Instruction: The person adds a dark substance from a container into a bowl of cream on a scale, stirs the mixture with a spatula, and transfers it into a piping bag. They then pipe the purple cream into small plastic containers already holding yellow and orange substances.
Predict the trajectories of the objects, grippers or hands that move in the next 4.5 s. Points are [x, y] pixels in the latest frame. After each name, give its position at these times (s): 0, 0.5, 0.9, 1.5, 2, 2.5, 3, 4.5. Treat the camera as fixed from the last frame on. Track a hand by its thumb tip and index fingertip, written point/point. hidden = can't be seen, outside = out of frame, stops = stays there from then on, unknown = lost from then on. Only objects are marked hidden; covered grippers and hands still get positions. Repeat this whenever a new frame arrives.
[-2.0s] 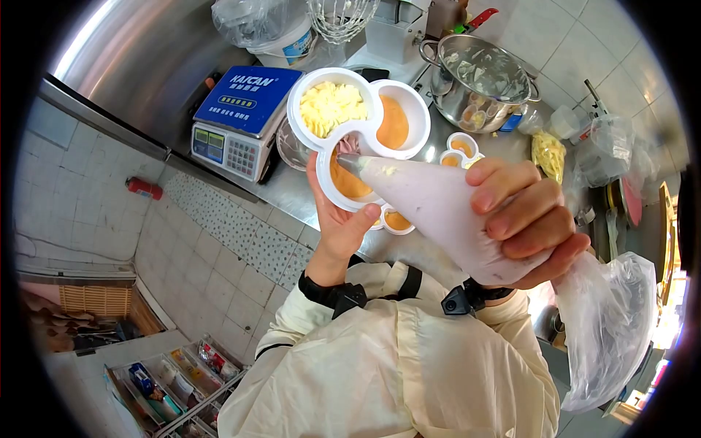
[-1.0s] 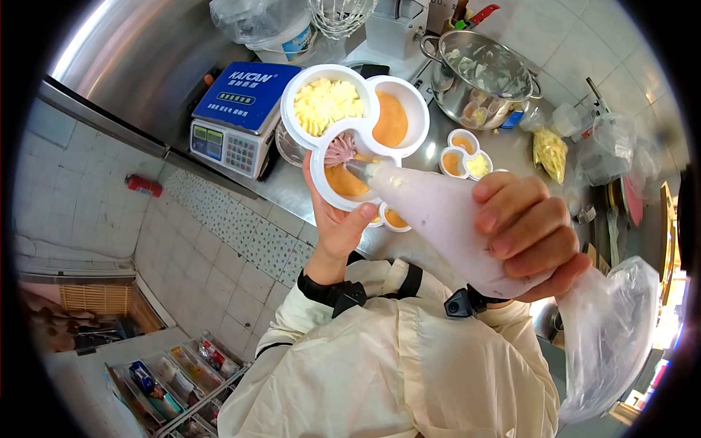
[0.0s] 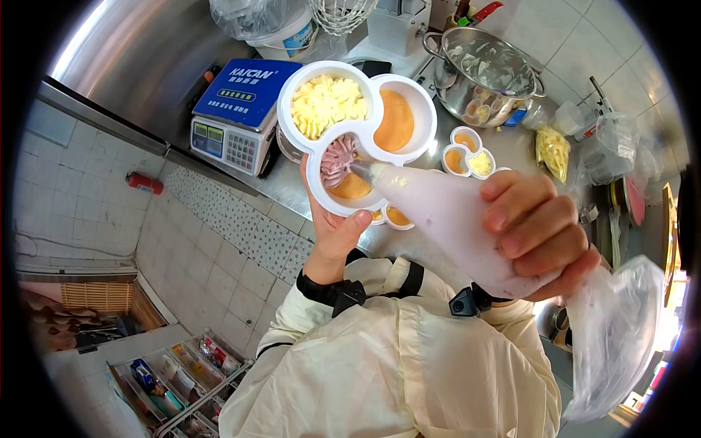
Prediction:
piping bag of purple cream: [466, 224] [461, 230] [466, 230] [467, 235] [470, 229] [451, 225] [454, 239] [482, 231]
right hand: [600, 257]/[524, 266] [601, 235]/[527, 271] [607, 246]/[531, 276] [613, 235]/[537, 273] [623, 263]/[540, 285] [611, 272]/[520, 283] [613, 273]/[526, 300] [631, 254]/[555, 288]

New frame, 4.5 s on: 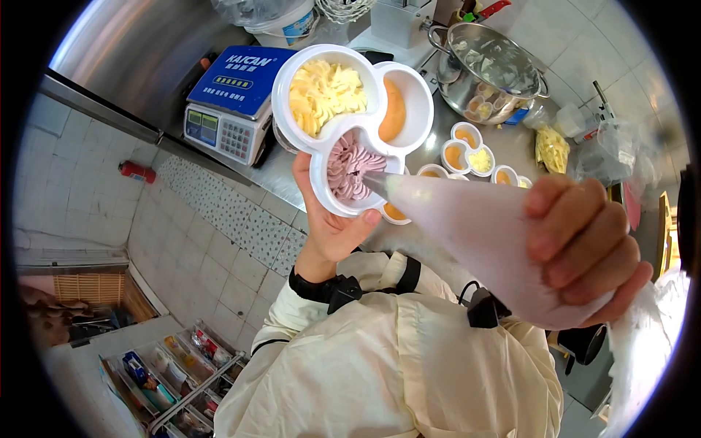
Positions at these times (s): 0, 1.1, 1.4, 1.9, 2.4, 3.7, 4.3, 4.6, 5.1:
piping bag of purple cream: [498, 235] [493, 221] [490, 222] [505, 222] [636, 213] [587, 258] [582, 249] [582, 254] [583, 257]
white three-compartment dessert container: [350, 122] [359, 124] [363, 124] [361, 123] [371, 137] [405, 125] [408, 130] [408, 130] [413, 128]
left hand: [378, 211]/[309, 133] [377, 214]/[316, 135] [382, 215]/[320, 135] [380, 212]/[319, 134] [337, 205]/[326, 134] [396, 120]/[394, 117] [414, 138]/[406, 103] [412, 136]/[410, 106] [410, 117]/[421, 100]
right hand: [641, 267]/[568, 296] [643, 209]/[581, 259] [639, 218]/[569, 266] [645, 229]/[578, 269] [645, 217]/[643, 193] [610, 277]/[609, 260] [609, 264]/[605, 253] [608, 271]/[606, 255] [609, 277]/[608, 260]

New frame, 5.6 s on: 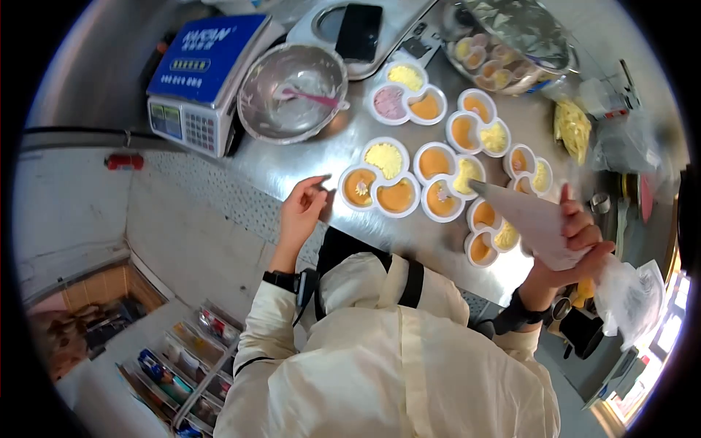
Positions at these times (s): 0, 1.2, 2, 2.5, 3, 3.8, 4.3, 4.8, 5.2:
piping bag of purple cream: [542, 228] [367, 212] [368, 217] [367, 222] [367, 222] [371, 230] [382, 236] stops
left hand: [323, 192]/[321, 177] [353, 197]/[353, 200] stops
right hand: [609, 244]/[571, 248] [389, 255]/[362, 239] [386, 261]/[362, 245] [396, 267]/[365, 251] [399, 266]/[366, 250] [411, 266]/[372, 259] [421, 276]/[383, 262] [426, 261]/[379, 259] [432, 263]/[384, 258]

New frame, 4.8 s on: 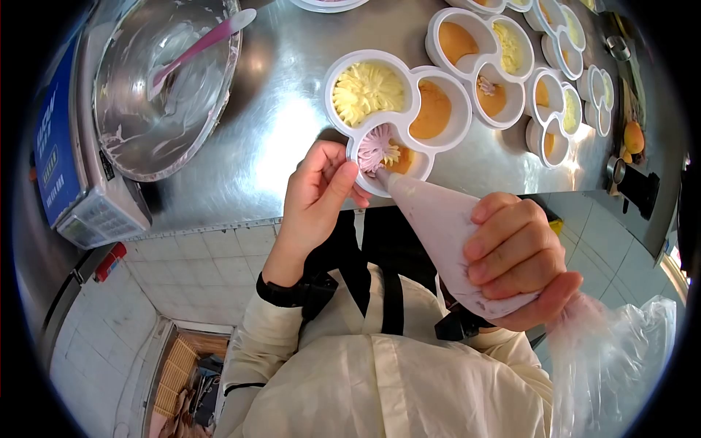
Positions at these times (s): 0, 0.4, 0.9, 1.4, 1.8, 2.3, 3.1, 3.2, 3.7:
piping bag of purple cream: [460, 241] [469, 237] [458, 229] [447, 241] [478, 241] [468, 239] [435, 250] [457, 256] [469, 230]
right hand: [584, 277]/[492, 289] [594, 279]/[502, 289] [575, 301]/[486, 286] [570, 316]/[482, 298] [593, 304]/[510, 301] [575, 315]/[492, 291] [554, 339]/[474, 311] [582, 350]/[494, 326] [625, 227]/[515, 281]

